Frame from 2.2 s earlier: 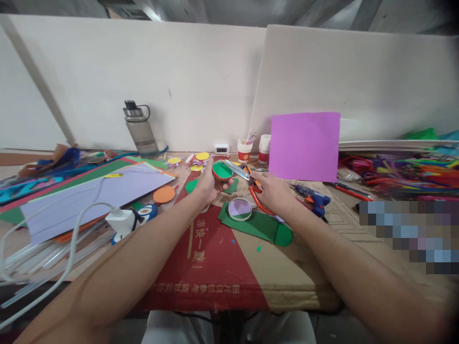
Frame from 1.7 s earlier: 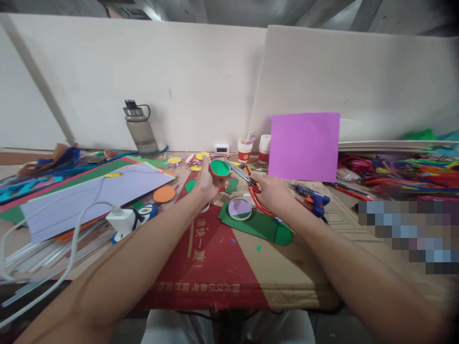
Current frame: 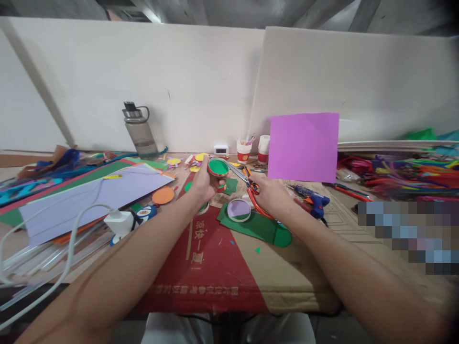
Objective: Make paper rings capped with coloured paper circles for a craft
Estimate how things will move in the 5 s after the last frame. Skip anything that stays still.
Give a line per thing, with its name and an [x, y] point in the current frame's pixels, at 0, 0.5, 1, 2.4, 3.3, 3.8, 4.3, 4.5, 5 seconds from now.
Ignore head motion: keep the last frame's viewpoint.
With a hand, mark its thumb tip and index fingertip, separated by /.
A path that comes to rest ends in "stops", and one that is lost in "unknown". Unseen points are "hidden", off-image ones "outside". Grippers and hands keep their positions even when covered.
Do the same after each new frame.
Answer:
red-handled scissors: [248, 183] [248, 182] [249, 182] [248, 183] [251, 184] [265, 185] [266, 188] [268, 190] hidden
red paper ring with green cap: [218, 168] [220, 172] [219, 169] [219, 174] [216, 176] [227, 175] [234, 182] [242, 193] [242, 206]
left hand: [206, 155]/[222, 166] [215, 154]/[223, 170] [209, 153]/[222, 168] [208, 155]/[225, 174] [212, 153]/[228, 178] [223, 159]/[237, 167] [238, 181]/[244, 170] [244, 207]/[254, 190] [243, 227]/[257, 207]
right hand: [253, 188]/[247, 181] [253, 189]/[247, 178] [254, 189]/[248, 180] [257, 189]/[248, 179] [257, 189]/[247, 178] [264, 185]/[264, 180] [272, 189]/[270, 187] [272, 189]/[272, 187] [259, 181]/[256, 179]

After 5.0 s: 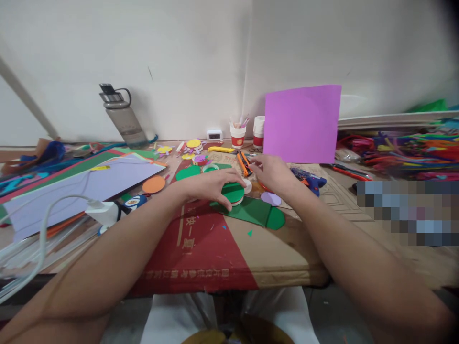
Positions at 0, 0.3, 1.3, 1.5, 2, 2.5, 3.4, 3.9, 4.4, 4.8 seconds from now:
red paper ring with green cap: [232, 192] [230, 190] [231, 180] [237, 162] [234, 158] [235, 160] [237, 160] [238, 159] [241, 157] [243, 156]
white paper ring with green cap: [234, 200] [232, 198] [226, 181] [231, 162] [228, 158] [230, 166] [230, 160] [232, 156] [230, 160] [229, 160]
left hand: [234, 212]/[249, 192] [231, 211]/[245, 191] [232, 185]/[234, 171] [224, 147]/[238, 159] [230, 161]/[240, 150] [235, 162]/[238, 156] [230, 156]/[239, 155] [230, 155]/[239, 152] [222, 151]/[236, 153] [219, 152]/[234, 154]
right hand: [251, 165]/[249, 164] [251, 159]/[247, 154] [232, 194]/[226, 170] [236, 176]/[233, 150] [232, 174]/[232, 138] [233, 170]/[237, 140] [239, 164]/[237, 153] [237, 168]/[235, 141] [235, 168]/[239, 139] [235, 165]/[240, 142]

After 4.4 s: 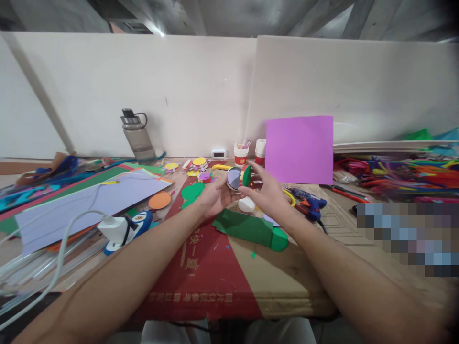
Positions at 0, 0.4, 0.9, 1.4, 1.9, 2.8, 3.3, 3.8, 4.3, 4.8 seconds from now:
red paper ring with green cap: [247, 177] [248, 176] [248, 172] [245, 175] [244, 175] [243, 183] [243, 180] [246, 177] [247, 179] [234, 220]
white paper ring with green cap: [235, 179] [234, 179] [228, 178] [229, 178] [229, 178] [237, 183] [235, 181] [219, 171] [224, 176] [219, 177]
lilac paper circle: [235, 178] [233, 179] [228, 177] [228, 177] [229, 178] hidden hidden [219, 171] [223, 176] [219, 176]
left hand: [229, 171]/[242, 174] [226, 172]/[240, 173] [234, 183]/[236, 175] [236, 183]/[235, 177] [231, 180]/[235, 176] [237, 177]/[247, 178] [233, 175]/[244, 179] [212, 164]/[225, 162] [216, 166]/[230, 169] [208, 160]/[228, 170]
right hand: [241, 187]/[245, 160] [241, 184]/[246, 163] [249, 173]/[249, 169] [244, 179]/[245, 167] [245, 178]/[244, 171] [238, 195]/[238, 170] [237, 191]/[242, 169] [253, 169]/[244, 177] [252, 171]/[242, 180] [231, 217]/[228, 200]

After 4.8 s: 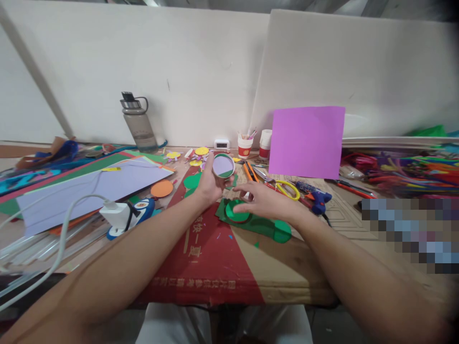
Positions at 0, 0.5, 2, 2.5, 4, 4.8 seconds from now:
red paper ring with green cap: [237, 210] [236, 212] [236, 212] [240, 193] [234, 211] [234, 211]
white paper ring with green cap: [223, 166] [248, 169] [222, 165] [221, 164] [223, 166] [236, 175]
lilac paper circle: [222, 165] hidden [243, 207] hidden [237, 208] [247, 174]
left hand: [212, 149]/[232, 160] [251, 175]/[250, 156] [227, 158]/[228, 161] [223, 157]/[227, 161] [215, 151]/[230, 163] [248, 171]/[249, 167]
right hand: [234, 207]/[231, 191] [260, 163]/[245, 173] [238, 202]/[233, 196] [238, 194]/[231, 191] [240, 226]/[225, 197] [243, 188]/[244, 165]

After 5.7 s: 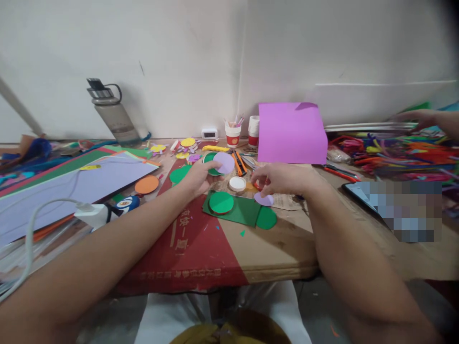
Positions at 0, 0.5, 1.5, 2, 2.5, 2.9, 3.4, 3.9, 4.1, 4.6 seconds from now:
white paper ring with green cap: [213, 163] [210, 165] [219, 172] [215, 170] [217, 170] [214, 167] [204, 161] [206, 166] [213, 178] [217, 185]
lilac paper circle: [224, 162] [223, 161] [225, 166] [225, 166] [225, 167] [245, 179] [251, 193] stops
lilac paper circle: [264, 199] [262, 196] [233, 164] [232, 164] [233, 165] [250, 174] [255, 189] [253, 188] [257, 187] [254, 181]
left hand: [225, 164]/[221, 158] [221, 165]/[217, 160] [224, 158]/[227, 160] [226, 161]/[226, 160] [213, 155]/[227, 158] [208, 151]/[222, 160] [190, 143]/[209, 150] [204, 153]/[204, 153] [215, 171]/[217, 168] [225, 172]/[227, 171]
right hand: [263, 194]/[254, 189] [268, 203]/[260, 199] [238, 163]/[245, 163] [236, 165]/[238, 164] [238, 164]/[238, 165] [255, 171]/[253, 174] [262, 187]/[259, 189] [259, 194]/[254, 184] [262, 188]/[256, 186] [259, 173]/[256, 175]

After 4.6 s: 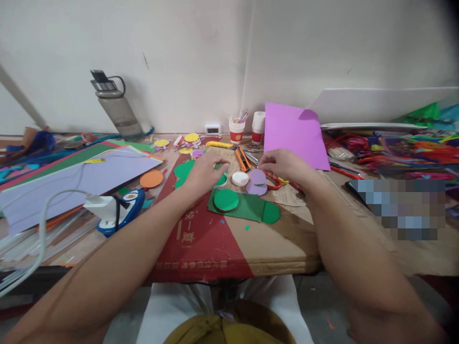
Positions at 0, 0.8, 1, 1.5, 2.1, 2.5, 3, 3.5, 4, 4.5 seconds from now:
lilac paper circle: [258, 177] [261, 181] [264, 181] [269, 190] [260, 200] [261, 198] [261, 192] [258, 185] [258, 161] [249, 185]
dark green paper strip: [249, 207] [252, 210] [250, 208] [246, 204] [233, 196] [240, 190] [236, 186] [231, 179] [222, 161] [227, 164]
left hand: [229, 167]/[232, 167] [250, 218]/[254, 208] [249, 221]/[259, 200] [245, 216]/[251, 191] [242, 202]/[236, 186] [240, 203]/[236, 187] [237, 194]/[233, 185] [231, 173]/[222, 178] [223, 153]/[226, 154] [228, 155]/[231, 157]
right hand: [263, 169]/[260, 171] [267, 187]/[259, 178] [269, 178]/[264, 178] [269, 185]/[265, 184] [247, 191]/[252, 193] [251, 176]/[255, 180] [264, 186]/[259, 182] [264, 174]/[264, 177] [263, 157]/[262, 160] [247, 160]/[249, 169]

